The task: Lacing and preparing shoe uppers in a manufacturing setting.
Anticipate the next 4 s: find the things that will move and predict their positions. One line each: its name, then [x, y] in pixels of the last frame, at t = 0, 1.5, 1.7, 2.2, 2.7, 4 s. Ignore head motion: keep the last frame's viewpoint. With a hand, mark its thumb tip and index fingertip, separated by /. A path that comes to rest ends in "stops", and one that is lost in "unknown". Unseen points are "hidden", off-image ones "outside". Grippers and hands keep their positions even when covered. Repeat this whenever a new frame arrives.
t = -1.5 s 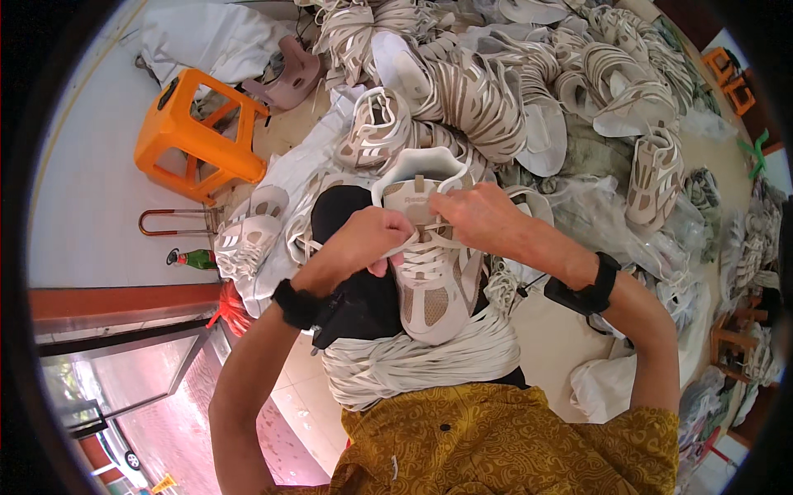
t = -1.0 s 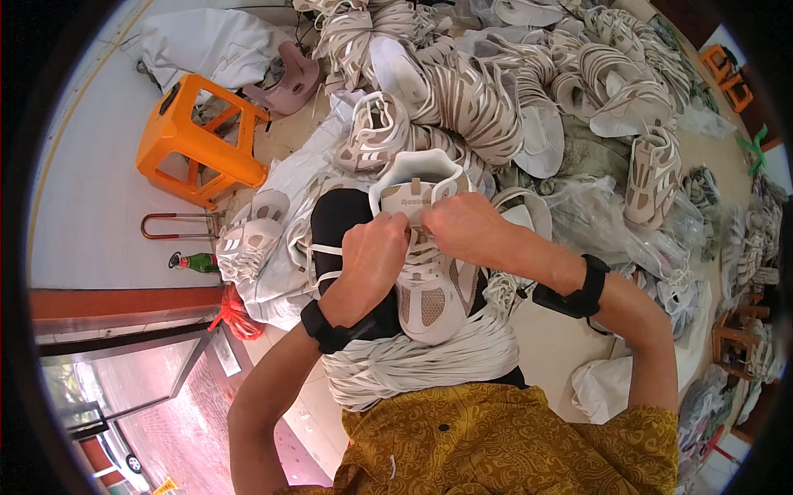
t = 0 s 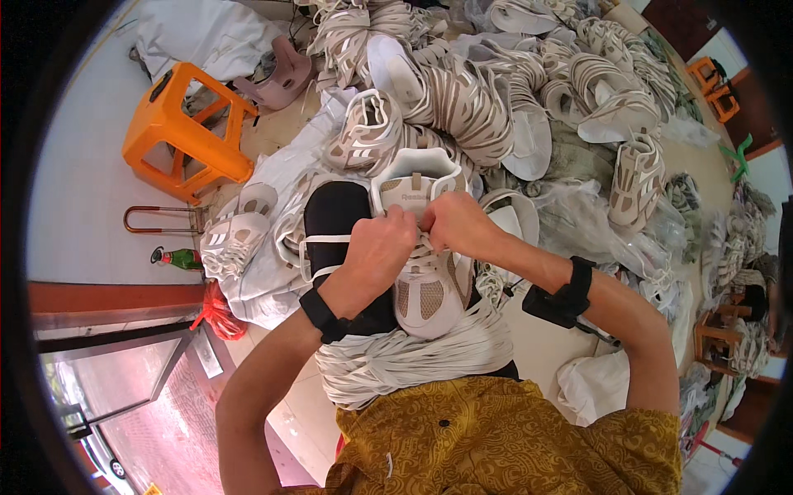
beige and white sneaker upper: [428, 257] [425, 247] [428, 246] [422, 242] [429, 247] [428, 248]
flat cream shoelace: [423, 251] [395, 228] [389, 229] [398, 237] [422, 253] [419, 251]
left hand: [403, 232]/[401, 227] [172, 222]/[169, 219] [169, 212]/[167, 209] [204, 208]/[205, 192] [397, 238]/[397, 232] [396, 231]/[397, 224]
right hand: [442, 239]/[433, 229] [424, 209]/[401, 196] [406, 219]/[392, 219] [431, 249]/[419, 248] [438, 218]/[424, 207] [421, 231]/[426, 225]

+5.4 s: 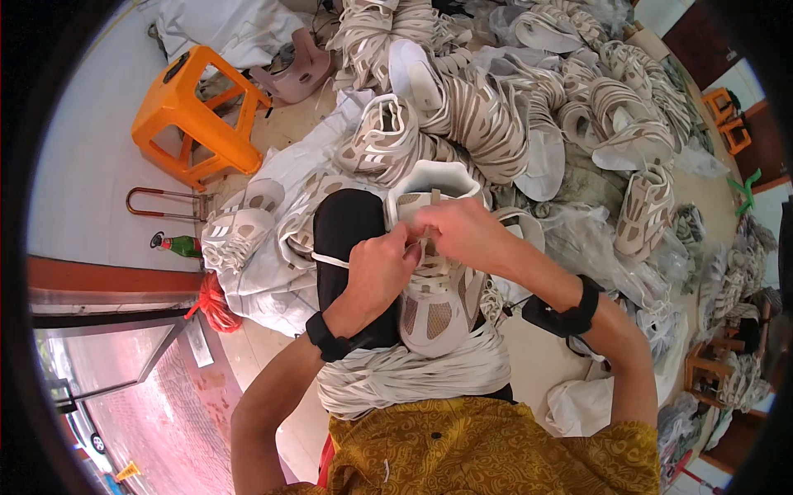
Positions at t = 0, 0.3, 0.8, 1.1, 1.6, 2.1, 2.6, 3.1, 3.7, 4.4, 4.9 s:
flat cream shoelace: [430, 272] [429, 273] [426, 265] [423, 261] [433, 258] [436, 260] [430, 258] [431, 256] [427, 254] [432, 241] [439, 246]
left hand: [414, 246]/[408, 242] [411, 249]/[408, 241] [416, 242]/[413, 238] [408, 223]/[400, 221] [398, 226]/[399, 217] [424, 254]/[424, 244] [408, 240]/[412, 233] [412, 228]/[408, 221] [390, 194]/[385, 190] [342, 209]/[343, 201] [415, 252]/[416, 248]
right hand: [436, 239]/[425, 232] [429, 246]/[425, 243] [439, 256]/[436, 247] [436, 307]/[436, 308] [478, 258]/[473, 239] [467, 238]/[459, 233] [462, 250]/[448, 233] [463, 243]/[451, 230] [460, 243]/[450, 231] [571, 209]/[566, 201] [485, 217]/[476, 212]

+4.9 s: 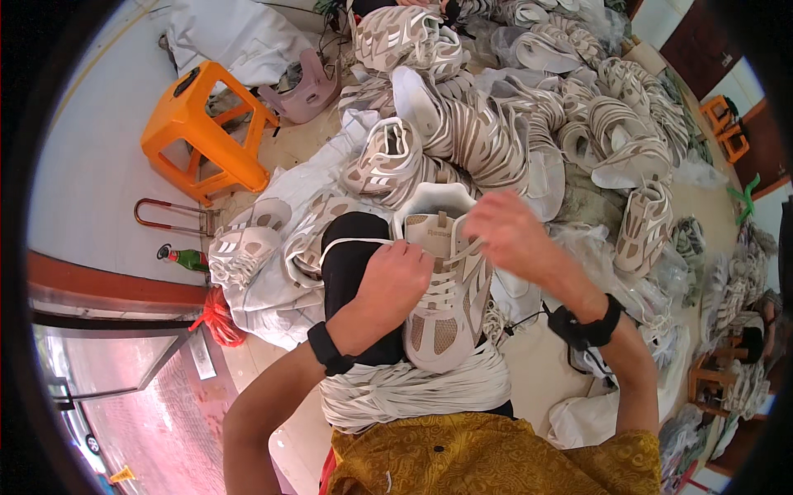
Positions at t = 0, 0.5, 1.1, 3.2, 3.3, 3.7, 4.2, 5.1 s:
flat cream shoelace: [441, 266] [428, 277] [435, 270] [440, 263] [439, 269] [435, 270] [439, 268] [447, 288]
left hand: [418, 272]/[419, 268] [406, 267]/[409, 265] [418, 281]/[413, 272] [415, 252]/[415, 245] [411, 254]/[411, 247] [407, 257]/[404, 254] [408, 256]/[416, 239] [443, 271]/[446, 263]
right hand: [485, 238]/[476, 234] [434, 268]/[424, 259] [470, 250]/[445, 224] [563, 216]/[555, 217] [536, 225]/[532, 211] [470, 252]/[464, 239] [472, 250]/[463, 229] [473, 282]/[473, 273]

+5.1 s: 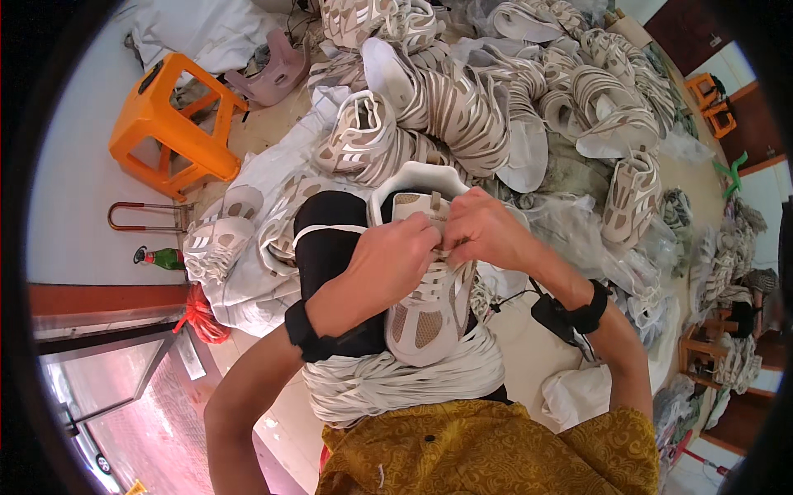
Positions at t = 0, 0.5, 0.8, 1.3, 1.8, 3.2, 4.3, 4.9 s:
flat cream shoelace: [430, 270] [429, 269] [421, 264] [424, 265] [423, 259] [417, 249] [423, 241] [417, 240]
left hand: [425, 252]/[428, 243] [421, 233]/[420, 225] [415, 223]/[412, 223] [415, 226]/[417, 224] [403, 237]/[398, 227] [385, 234]/[392, 220] [351, 242]/[368, 231] [226, 230]/[224, 225]
right hand: [458, 262]/[458, 252] [460, 249]/[460, 234] [448, 249]/[452, 243] [444, 264]/[453, 258] [446, 247]/[444, 242] [444, 241]/[435, 233] [469, 243]/[465, 234] [558, 215]/[561, 216]

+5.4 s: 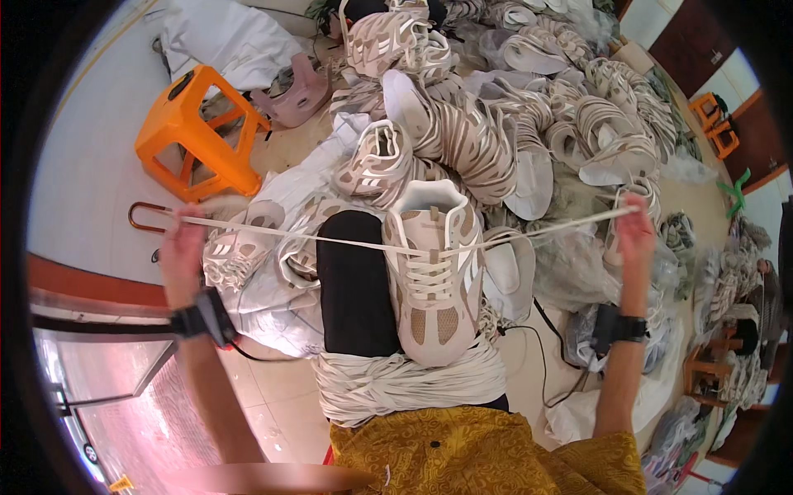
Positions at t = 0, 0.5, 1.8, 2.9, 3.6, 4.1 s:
flat cream shoelace: [431, 255] [443, 272] [428, 256] [479, 226] [429, 265] [436, 262]
left hand: [179, 219]/[188, 209] [123, 251]/[126, 243] [183, 206]/[194, 183] [274, 234]/[276, 233] [406, 250]/[403, 246] [411, 269]/[415, 249]
right hand: [645, 212]/[637, 197] [695, 225]/[691, 215] [655, 208]/[650, 195] [641, 196]/[637, 187] [444, 273]/[428, 248] [469, 257]/[456, 240]

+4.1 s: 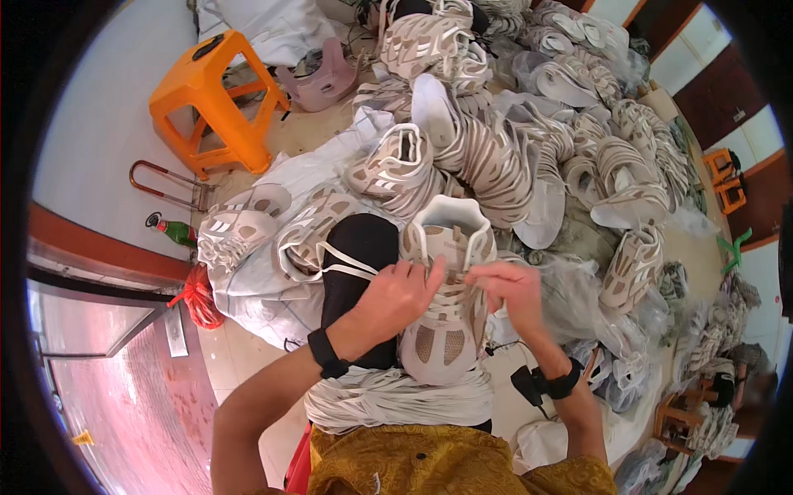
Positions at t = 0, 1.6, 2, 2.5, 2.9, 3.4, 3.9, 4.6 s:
beige and white sneaker upper: [446, 293] [426, 299] [425, 298] [421, 298] [445, 304] [442, 293] stops
flat cream shoelace: [447, 285] [435, 301] [435, 298] [441, 287] [435, 216] [444, 269] stops
left hand: [420, 287]/[428, 269] [447, 272]/[449, 269] [453, 271]/[453, 274] [391, 243]/[393, 248] [436, 228]/[458, 229] [177, 181]/[186, 172] [345, 231]/[348, 219] [266, 198]/[275, 191]
right hand: [480, 284]/[470, 266] [461, 284]/[470, 283] [468, 284]/[472, 276] [461, 283]/[456, 252] [409, 303]/[407, 273] [642, 238]/[636, 235] [534, 265]/[527, 258] [475, 287]/[481, 278]

